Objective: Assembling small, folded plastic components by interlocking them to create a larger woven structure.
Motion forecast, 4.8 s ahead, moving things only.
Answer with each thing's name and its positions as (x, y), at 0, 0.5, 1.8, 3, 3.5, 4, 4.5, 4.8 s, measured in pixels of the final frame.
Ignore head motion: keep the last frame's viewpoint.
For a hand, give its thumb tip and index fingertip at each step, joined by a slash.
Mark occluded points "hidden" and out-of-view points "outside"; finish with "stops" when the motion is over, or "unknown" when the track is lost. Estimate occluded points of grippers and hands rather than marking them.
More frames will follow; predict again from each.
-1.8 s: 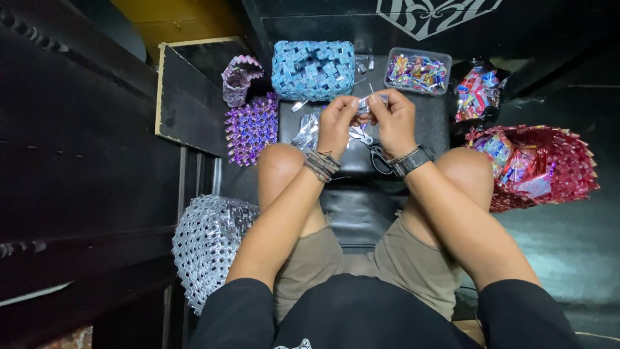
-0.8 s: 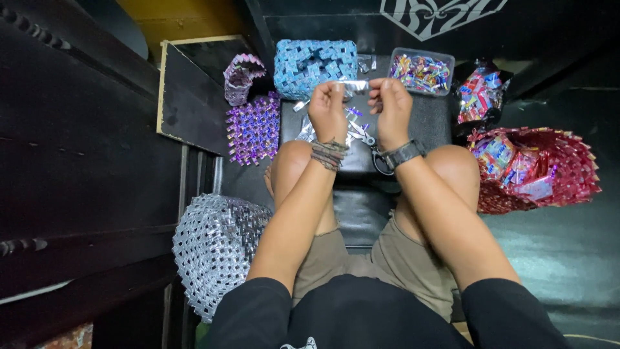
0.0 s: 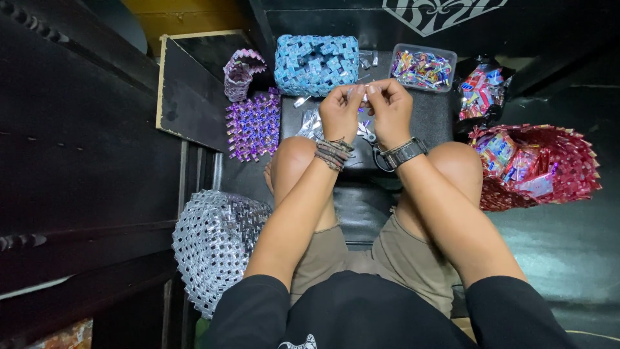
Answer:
silver foil wrapper piece: (366, 91) (367, 90) (373, 97) (371, 100) (369, 101) (375, 94) (368, 107) (370, 105)
left hand: (361, 87)/(361, 90) (357, 89)/(362, 81) (363, 101)/(361, 100) (361, 108)/(366, 114) (360, 104)/(364, 113) (335, 81)/(349, 95) (362, 102)/(363, 110) (357, 106)/(359, 112)
right hand: (371, 87)/(367, 89) (378, 83)/(374, 83) (389, 84)/(380, 88) (394, 83)/(380, 87) (374, 89)/(373, 100) (394, 80)/(386, 94) (373, 94)/(375, 102) (383, 92)/(381, 101)

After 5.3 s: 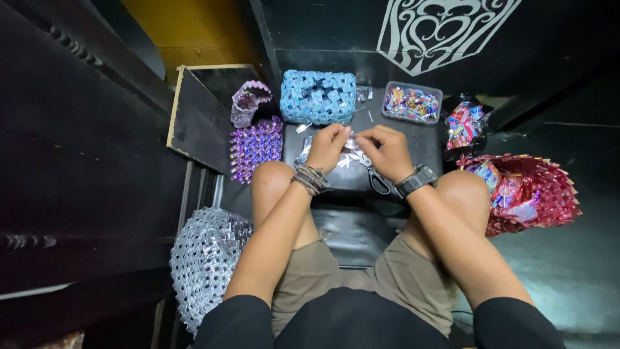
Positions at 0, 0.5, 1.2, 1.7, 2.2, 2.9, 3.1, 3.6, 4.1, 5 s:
silver foil wrapper piece: (351, 142) (360, 135) (350, 136) (348, 136) (349, 134) (354, 139) (349, 135) (351, 139) (353, 139) (362, 135)
left hand: (347, 130)/(349, 139) (356, 146)/(356, 139) (341, 140)/(345, 139) (342, 143)/(346, 143) (343, 139)/(345, 140) (341, 140)/(345, 145) (337, 138)/(344, 136) (340, 146)/(348, 125) (335, 138)/(347, 127) (350, 128)/(350, 134)
right hand: (359, 141)/(357, 140) (367, 133)/(363, 135) (362, 138)/(364, 136) (358, 139)/(359, 136) (357, 140)/(358, 135) (363, 138)/(363, 148) (360, 143)/(362, 148) (365, 149)/(367, 156) (351, 157)/(364, 145) (372, 140)/(376, 128)

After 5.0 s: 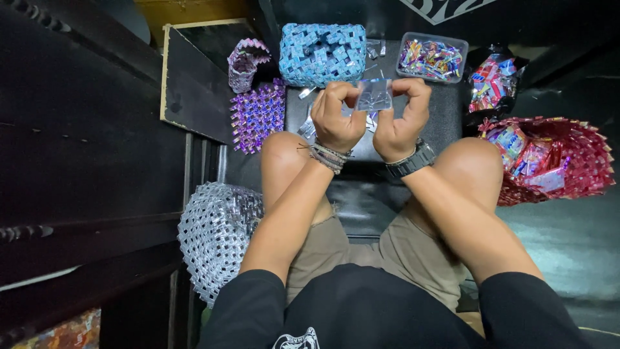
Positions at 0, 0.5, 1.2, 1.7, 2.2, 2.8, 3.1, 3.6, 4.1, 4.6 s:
silver foil wrapper piece: (374, 95) (376, 100) (370, 135) (369, 147) (370, 133) (366, 136) (365, 139) (363, 132) (365, 137) (367, 131)
left hand: (360, 86)/(360, 95) (363, 92)/(373, 86) (375, 142)/(366, 136) (360, 151)/(351, 148) (360, 129)/(356, 140) (362, 130)/(353, 140) (360, 134)/(352, 142) (348, 131)/(347, 131) (356, 133)/(353, 140) (351, 126)/(350, 135)
right hand: (386, 101)/(391, 86) (392, 100)/(385, 89) (380, 143)/(384, 136) (382, 143)/(394, 151) (393, 126)/(381, 121) (376, 138)/(375, 130) (376, 137)/(377, 139) (409, 118)/(405, 109) (376, 142)/(375, 142) (393, 130)/(385, 122)

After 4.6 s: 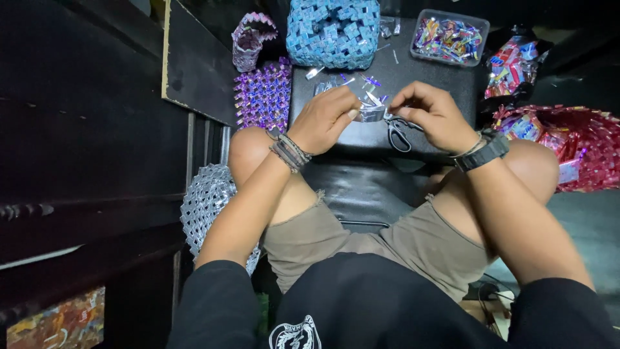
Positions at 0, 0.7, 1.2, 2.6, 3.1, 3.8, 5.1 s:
silver foil wrapper piece: (372, 113) (373, 99) (381, 80) (382, 73) (382, 77) (376, 69) (380, 79)
left hand: (355, 107)/(355, 117) (369, 106)/(361, 112) (374, 86)/(373, 79) (362, 62)/(370, 75) (378, 78)/(376, 78) (364, 67)/(369, 73) (363, 79)/(366, 54)
right hand: (400, 113)/(392, 105) (379, 99)/(381, 98) (386, 83)/(386, 89) (406, 58)/(387, 68) (384, 79)/(384, 78) (391, 69)/(390, 68) (396, 80)/(397, 70)

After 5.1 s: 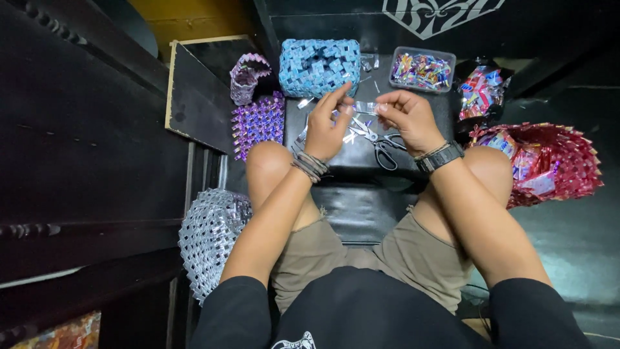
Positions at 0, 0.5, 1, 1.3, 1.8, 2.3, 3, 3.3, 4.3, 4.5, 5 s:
silver foil wrapper piece: (365, 108) (364, 112) (364, 112) (367, 112) (365, 113) (367, 115) (367, 117) (364, 117) (363, 124) (362, 123) (364, 130)
left hand: (350, 108)/(351, 86) (362, 116)/(361, 112) (354, 111)/(360, 106) (359, 116)/(360, 107) (352, 113)/(356, 106) (352, 115)/(358, 107) (362, 120)/(361, 112) (354, 117)/(356, 112) (347, 115)/(356, 115) (349, 111)/(359, 112) (356, 121)/(357, 141)
right hand: (380, 108)/(380, 99) (366, 120)/(368, 106) (374, 111)/(372, 103) (377, 112)/(373, 104) (380, 112)/(375, 103) (374, 115)/(369, 107) (370, 119)/(370, 113) (375, 115)/(371, 109) (384, 120)/(378, 114) (385, 122)/(378, 117) (384, 127)/(376, 124)

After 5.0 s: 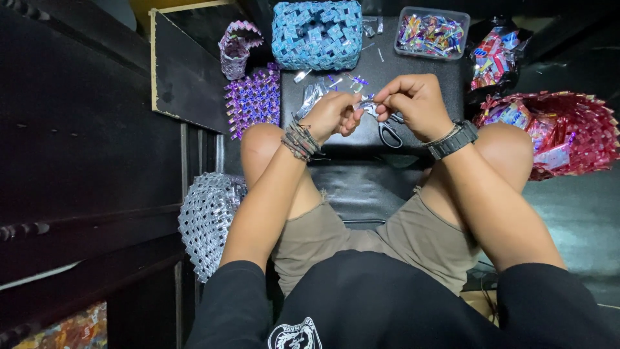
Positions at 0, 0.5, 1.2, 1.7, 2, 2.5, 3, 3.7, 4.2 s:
left hand: (358, 94)/(359, 116) (358, 93)/(353, 114) (360, 99)/(357, 118) (356, 100)/(352, 119) (354, 104)/(351, 122) (353, 103)/(351, 121) (352, 104)/(349, 122) (364, 101)/(365, 123) (371, 110)/(357, 129)
right hand: (389, 100)/(380, 97) (389, 99)/(380, 94) (371, 97)/(377, 107) (374, 96)/(379, 108) (377, 92)/(381, 113) (374, 102)/(376, 111) (375, 94)/(378, 111) stops

